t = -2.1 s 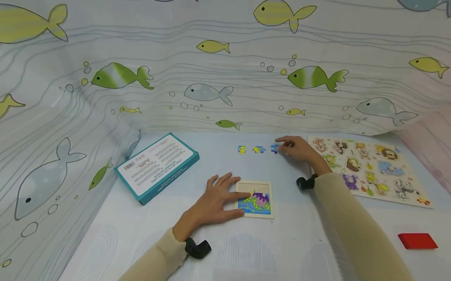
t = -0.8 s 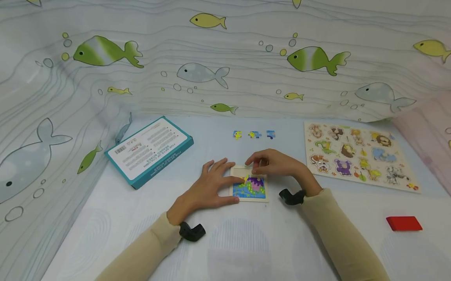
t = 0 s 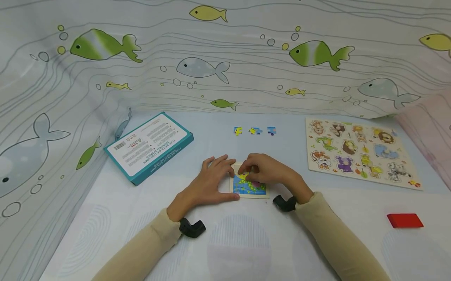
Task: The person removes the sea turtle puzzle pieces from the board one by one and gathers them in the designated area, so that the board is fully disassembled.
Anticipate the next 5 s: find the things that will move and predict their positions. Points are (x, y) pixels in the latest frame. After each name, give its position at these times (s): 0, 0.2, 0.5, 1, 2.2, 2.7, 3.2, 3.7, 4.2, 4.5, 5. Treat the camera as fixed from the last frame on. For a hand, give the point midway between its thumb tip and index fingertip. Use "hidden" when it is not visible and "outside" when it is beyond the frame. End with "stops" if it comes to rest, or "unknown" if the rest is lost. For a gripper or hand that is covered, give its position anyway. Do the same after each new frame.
blue and yellow puzzle piece: (240, 179) (240, 179) (240, 179) (240, 179) (240, 178) (240, 178) (240, 178) (240, 177) (240, 177) (241, 170) (243, 165)
left hand: (232, 189) (233, 187) (235, 183) (234, 178) stops
right hand: (239, 177) (239, 178) (239, 178) (239, 178) (239, 179) (239, 179) (238, 179) (236, 179) (237, 175) (240, 169) (242, 163)

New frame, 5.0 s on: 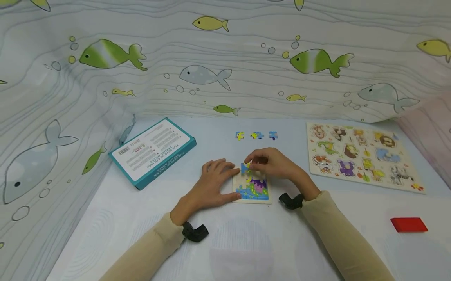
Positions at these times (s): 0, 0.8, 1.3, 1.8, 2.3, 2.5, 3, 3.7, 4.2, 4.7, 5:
blue and yellow puzzle piece: (245, 169) (241, 152) stops
right hand: (244, 166) (239, 151) (237, 148) (236, 152) (237, 151) (236, 151) (236, 151) (241, 157) (249, 174) (248, 184) (248, 186)

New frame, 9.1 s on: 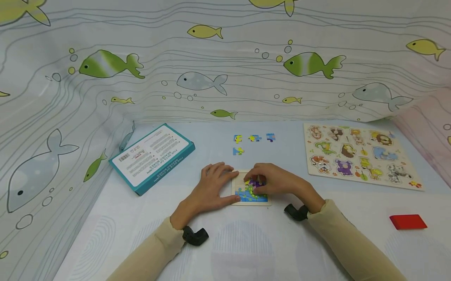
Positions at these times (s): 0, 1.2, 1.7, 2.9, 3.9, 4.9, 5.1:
green, yellow and purple puzzle piece: (250, 185) (253, 178) (256, 169) (254, 154) (253, 152) stops
right hand: (245, 188) (250, 177) (253, 168) (251, 153) (249, 152) (252, 152) (255, 156)

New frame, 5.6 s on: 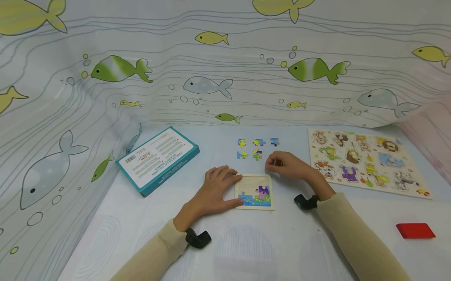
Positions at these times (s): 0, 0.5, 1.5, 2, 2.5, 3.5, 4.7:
right hand: (264, 169) (265, 176) (257, 191) stops

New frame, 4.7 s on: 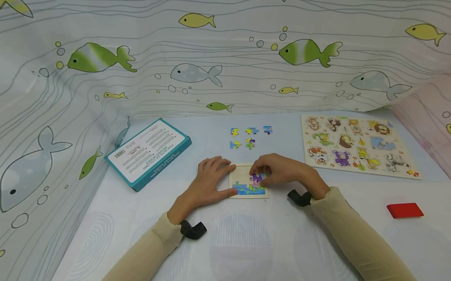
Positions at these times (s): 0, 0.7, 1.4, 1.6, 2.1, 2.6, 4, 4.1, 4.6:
purple puzzle piece: (256, 178) (258, 170) (263, 161) (264, 158) (266, 150) (266, 146) (266, 142) stops
right hand: (251, 182) (253, 172) (259, 164) (261, 160) (263, 152) (264, 147) (264, 144) (263, 146) (250, 172)

